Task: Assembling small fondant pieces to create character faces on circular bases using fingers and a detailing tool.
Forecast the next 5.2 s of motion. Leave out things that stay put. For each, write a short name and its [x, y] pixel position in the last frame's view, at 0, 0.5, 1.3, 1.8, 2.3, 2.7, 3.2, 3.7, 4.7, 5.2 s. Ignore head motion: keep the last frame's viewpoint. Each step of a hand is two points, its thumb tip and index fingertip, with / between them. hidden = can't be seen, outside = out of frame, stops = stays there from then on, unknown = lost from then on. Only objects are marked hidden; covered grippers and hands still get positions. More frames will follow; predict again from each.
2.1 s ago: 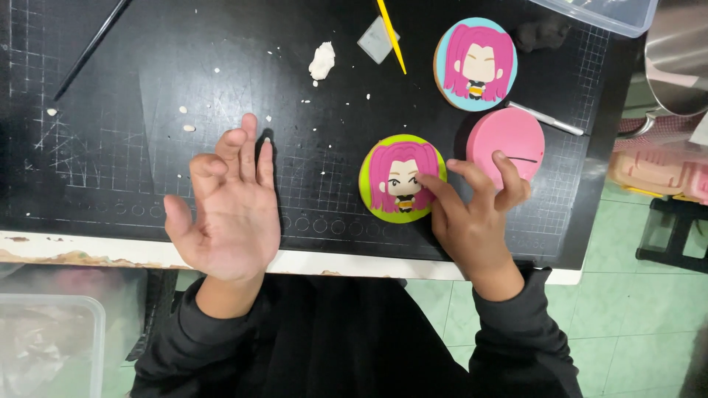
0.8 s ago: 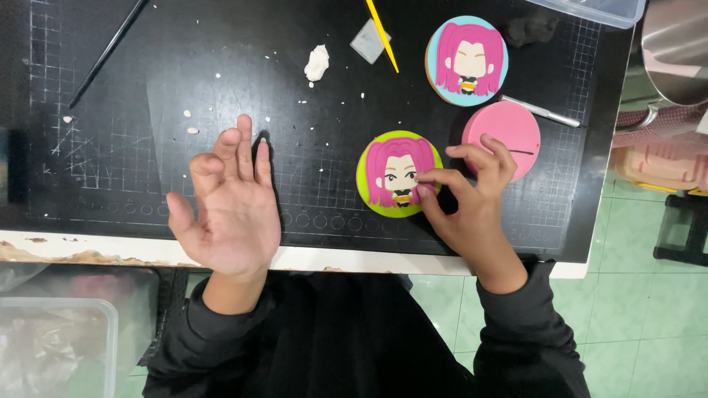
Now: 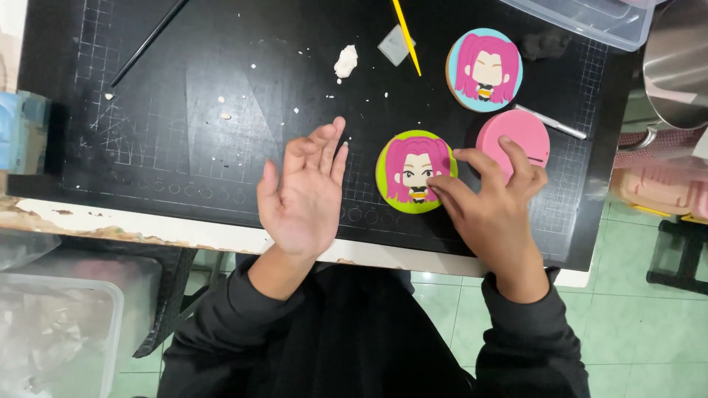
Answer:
left hand: [270, 164]/[313, 154] [272, 167]/[315, 160] [306, 167]/[346, 168] [302, 173]/[343, 174] [306, 168]/[348, 167] [306, 166]/[347, 164] [308, 167]/[351, 165] [308, 168]/[351, 167] [332, 173]/[376, 176] [216, 226]/[257, 208]
right hand: [435, 179]/[439, 184] [435, 172]/[442, 184] [382, 258]/[360, 241] [398, 249]/[361, 243] [398, 254]/[357, 240] [399, 268]/[355, 249] [403, 258]/[363, 239] [399, 253]/[364, 236] [376, 227]/[374, 235] [442, 177]/[445, 171]

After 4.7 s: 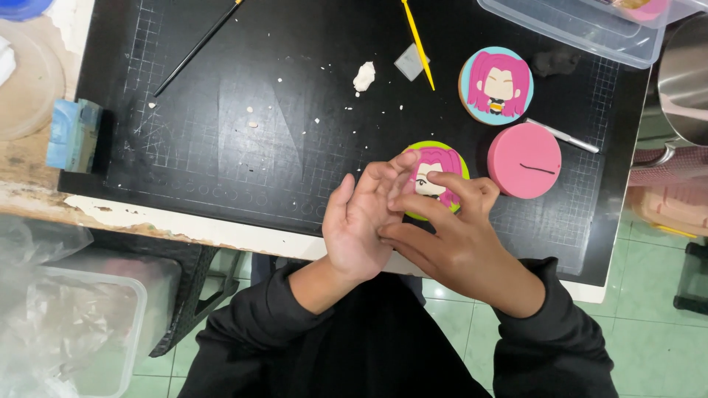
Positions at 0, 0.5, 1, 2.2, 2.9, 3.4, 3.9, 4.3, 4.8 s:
left hand: [351, 176]/[392, 179] [244, 221]/[281, 207] [251, 228]/[286, 218] [246, 232]/[280, 225] stops
right hand: [391, 228]/[389, 236] [455, 185]/[458, 179] [457, 179]/[450, 176] [464, 186]/[448, 176] [466, 187]/[450, 177] [468, 189]/[449, 177] [453, 191]/[437, 172] [450, 194]/[431, 175] [466, 188]/[446, 171]

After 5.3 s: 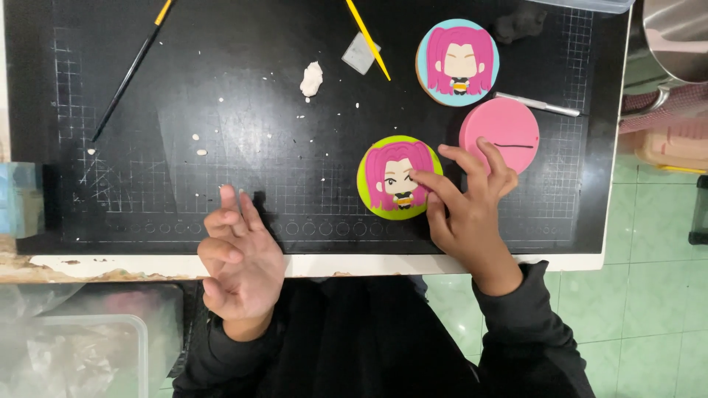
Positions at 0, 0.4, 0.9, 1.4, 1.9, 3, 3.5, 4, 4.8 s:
green round base with pink-haired character: [399, 177] [399, 184] [439, 170] outside outside outside outside stops
left hand: [207, 280]/[241, 265] [208, 314]/[241, 282] [235, 292]/[267, 249] [236, 284]/[264, 242] [231, 282]/[264, 242] [257, 253]/[265, 245] [253, 245]/[264, 240] [251, 247]/[263, 238] [252, 258]/[264, 233]
right hand: [439, 190]/[416, 175] [371, 229]/[375, 170] [410, 214]/[423, 143] outside outside outside unknown

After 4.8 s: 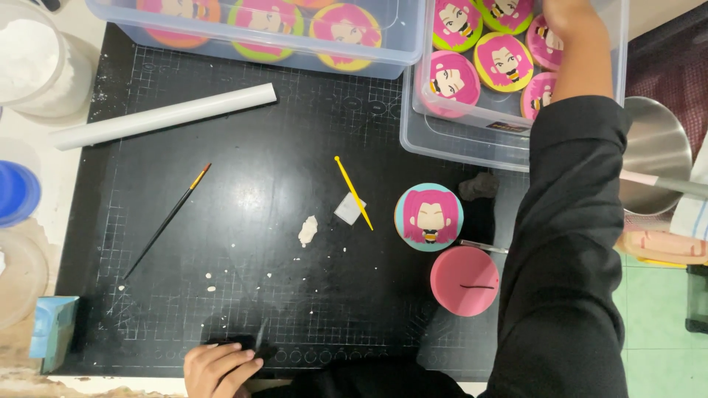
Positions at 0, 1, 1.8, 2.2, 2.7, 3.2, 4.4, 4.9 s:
pink round base with pink-haired eyeless character: [549, 41] [549, 41] [549, 41] [558, 43] [566, 34] [585, 34] [364, 371] [352, 382]
left hand: [249, 394]/[261, 361] [248, 394]/[263, 361] outside/[268, 363] outside/[268, 364] outside/[266, 362] outside/[266, 370] outside/[308, 373] outside/[316, 372]
right hand: [467, 52]/[479, 51] outside/[508, 6] outside outside outside outside [320, 372]/[323, 356] outside/[326, 370]

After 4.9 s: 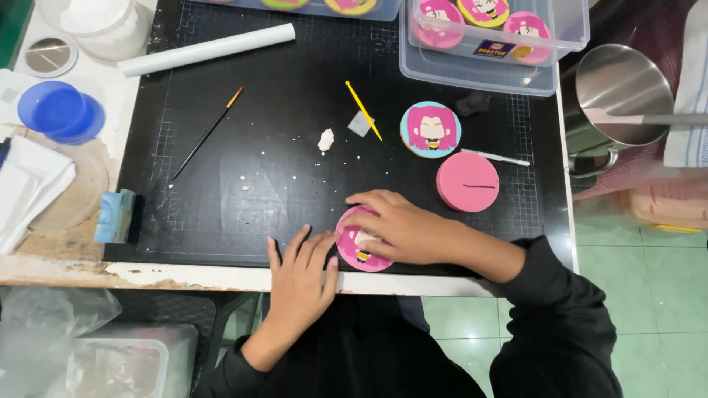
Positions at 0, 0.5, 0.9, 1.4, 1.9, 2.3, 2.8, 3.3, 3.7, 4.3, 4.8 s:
left hand: [333, 261]/[335, 237] [331, 210]/[330, 191] [336, 196]/[332, 188] [349, 169]/[342, 176] [359, 143]/[353, 161] [322, 149]/[318, 172] [288, 161]/[281, 168] [299, 199]/[329, 179] [273, 180]/[284, 170] [267, 166]/[268, 174] [268, 178]/[276, 183]
right hand: [360, 250]/[344, 224] [371, 276]/[349, 228] [382, 273]/[361, 230] [383, 275]/[365, 233] stops

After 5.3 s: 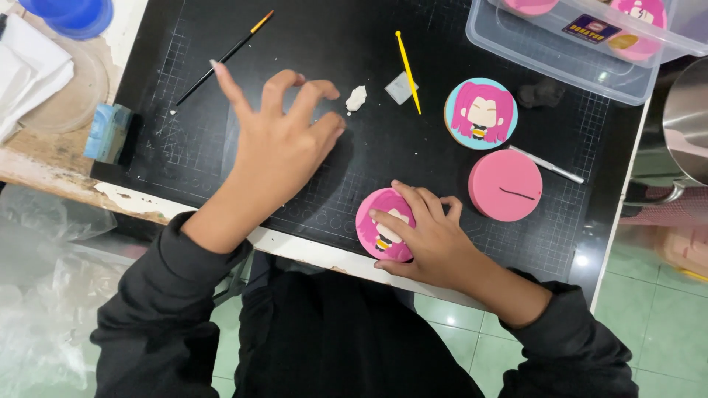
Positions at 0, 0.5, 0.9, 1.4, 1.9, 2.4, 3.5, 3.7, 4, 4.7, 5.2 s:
pink round base with pink-haired eyeless character: [388, 224] [388, 224] [388, 223] [387, 224] [387, 223] [388, 223] [388, 211] [388, 211] [383, 207] [378, 199] [379, 198]
left hand: [339, 114]/[324, 130] [362, 104]/[369, 106] [336, 112]/[339, 115] [318, 110]/[317, 120] [283, 103]/[274, 105] [301, 98]/[324, 88] [292, 125]/[291, 131] [292, 152]/[302, 140] [327, 194]/[341, 180] [329, 208]/[354, 189] [328, 206]/[354, 190]
right hand: [380, 267]/[375, 214] [381, 267]/[375, 215] [379, 266]/[375, 216] [378, 266]/[375, 215] [378, 265]/[375, 214] [380, 267]/[375, 215] [382, 251]/[387, 184] [381, 256]/[380, 192] [384, 251]/[383, 189] [418, 211]/[407, 185] [399, 222]/[388, 199]

